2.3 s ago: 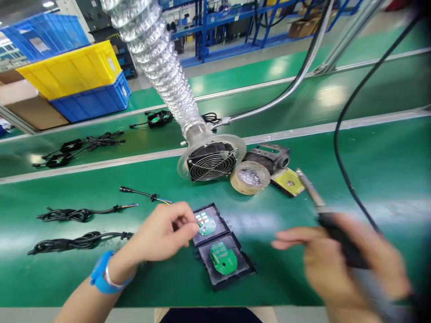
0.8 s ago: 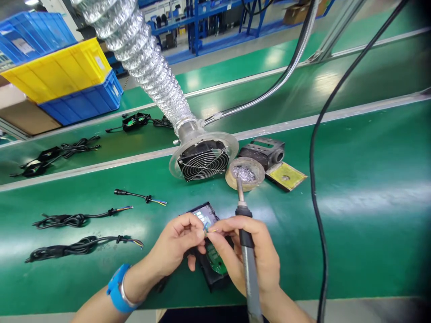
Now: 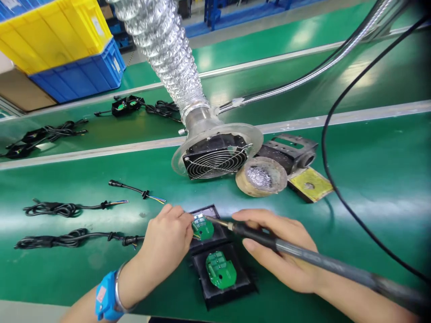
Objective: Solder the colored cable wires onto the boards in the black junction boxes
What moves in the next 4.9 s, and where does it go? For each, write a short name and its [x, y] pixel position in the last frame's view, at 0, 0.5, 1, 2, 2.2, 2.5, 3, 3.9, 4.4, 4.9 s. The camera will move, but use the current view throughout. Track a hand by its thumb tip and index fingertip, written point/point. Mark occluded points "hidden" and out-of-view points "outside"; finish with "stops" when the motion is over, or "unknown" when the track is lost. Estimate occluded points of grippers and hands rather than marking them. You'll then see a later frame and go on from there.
soldering iron: [273, 242] [257, 225] [256, 222] [271, 255] [271, 251] [266, 247] [263, 245] [262, 241] [252, 267] [273, 263]
short black connector cable: [140, 240] [142, 236] [143, 233] [145, 231] [142, 230] [142, 228] [145, 225] [148, 228] [148, 228] [145, 232]
left hand: [185, 222]/[190, 226] [186, 221]/[193, 221] [186, 220]/[195, 218] [186, 221]/[193, 220] [188, 226]/[192, 229] [188, 223]/[194, 227] [187, 218]/[197, 219] [190, 219]/[196, 218] [190, 222]/[197, 219] [193, 228]/[197, 226]
right hand: [247, 238]/[235, 224] [235, 224]/[225, 217] [236, 222]/[225, 217] [250, 246]/[236, 232] [250, 241]/[239, 230] [247, 239]/[236, 228] [243, 239]/[232, 227] [244, 235]/[232, 225] [238, 253]/[228, 242] [253, 250]/[242, 237]

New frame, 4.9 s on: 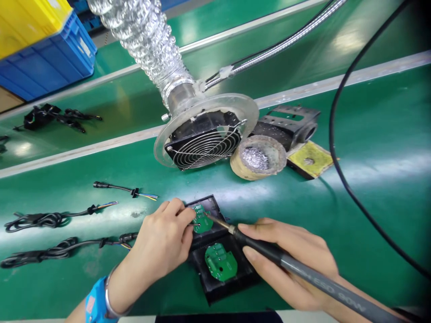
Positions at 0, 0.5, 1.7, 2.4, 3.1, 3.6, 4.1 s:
soldering iron: [276, 257] [281, 252] [268, 249] [275, 257] [314, 304] outside outside
short black connector cable: [135, 236] [138, 236] [145, 234] [143, 236] [150, 225] stops
short black connector cable: [125, 188] [125, 188] [125, 188] [125, 188] [189, 286] outside [146, 286]
left hand: [188, 223]/[192, 220] [191, 224]/[195, 223] [190, 218]/[193, 225] [193, 224]/[194, 226] [200, 309]/[193, 312] [251, 311]/[219, 288] [203, 262]/[211, 263]
right hand: [253, 243]/[240, 232] [254, 240]/[242, 228] [244, 241]/[231, 231] [252, 256]/[247, 235] [257, 282]/[267, 277] outside [302, 308]/[296, 300]

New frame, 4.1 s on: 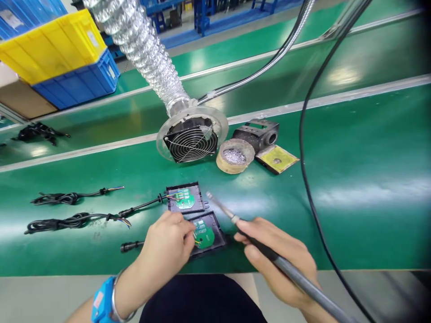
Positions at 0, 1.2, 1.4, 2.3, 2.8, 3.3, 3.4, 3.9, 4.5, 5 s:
soldering iron: [271, 255] [255, 254] [270, 255] [266, 254] [264, 252] [261, 252] [262, 252] [264, 265] [278, 264] [258, 258]
right hand: [248, 245]/[236, 227] [244, 248]/[226, 238] [253, 251]/[235, 237] [247, 250]/[232, 236] [246, 250]/[231, 235] [245, 250]/[229, 236] [245, 250]/[229, 236] [247, 258]/[230, 243] [256, 258]/[242, 242] [242, 256]/[226, 241]

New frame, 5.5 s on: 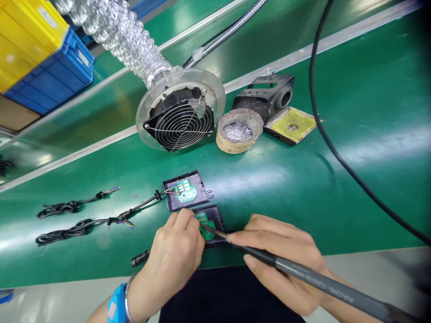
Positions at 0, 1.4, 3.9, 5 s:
soldering iron: [273, 260] [267, 287] hidden [235, 202]
short black connector cable: [145, 256] [145, 258] [175, 238] [175, 238]
bundled black power cord: [75, 230] [75, 230] [63, 241] [92, 230]
left hand: [195, 228]/[198, 234] [192, 228]/[197, 236] [129, 233]/[129, 216] [190, 192]/[188, 199]
right hand: [253, 251]/[232, 241] [248, 269]/[227, 259] unknown

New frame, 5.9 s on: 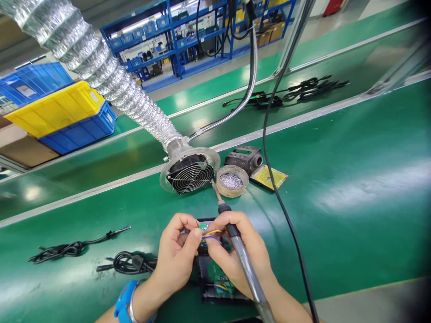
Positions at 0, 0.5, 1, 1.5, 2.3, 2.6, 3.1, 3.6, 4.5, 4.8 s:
soldering iron: [234, 236] [249, 236] [237, 237] [258, 236] [254, 230] [255, 230] [253, 235] [277, 241] [255, 236] [270, 236]
bundled black power cord: [131, 263] [129, 263] [130, 261] [127, 254] [134, 246] stops
left hand: [202, 228]/[196, 229] [214, 247]/[211, 249] [209, 234]/[205, 239] [198, 230]/[200, 235] [200, 231]/[204, 235] stops
right hand: [212, 238]/[216, 229] [219, 234]/[226, 224] [214, 235]/[214, 224] [239, 231]/[227, 217] [242, 231]/[228, 227] [242, 231]/[228, 227] [242, 232]/[226, 231] [260, 240]/[243, 232] [243, 236]/[227, 229] [253, 237]/[237, 227]

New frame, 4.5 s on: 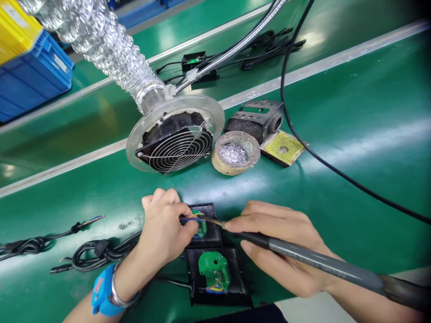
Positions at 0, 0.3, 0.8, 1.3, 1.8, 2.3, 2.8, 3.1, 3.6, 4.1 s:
soldering iron: [269, 243] [296, 246] [294, 251] [240, 242] [226, 236] [291, 271] [278, 253] [279, 257] [276, 255] [277, 254]
bundled black power cord: [98, 254] [97, 254] [97, 255] [99, 253] [96, 255] [101, 252] [106, 249] [109, 249] stops
left hand: [189, 218]/[192, 222] [189, 218]/[192, 223] [190, 217]/[191, 222] [197, 221]/[202, 225] [194, 217]/[198, 222] [194, 213]/[196, 218] [195, 211]/[195, 216] [196, 212]/[200, 217] stops
right hand: [248, 237]/[226, 231] [263, 239]/[243, 229] [255, 233]/[249, 211] [223, 228]/[214, 224] [208, 223]/[196, 216] [258, 245]/[241, 225] [254, 239]/[238, 227] [255, 245]/[240, 234] stops

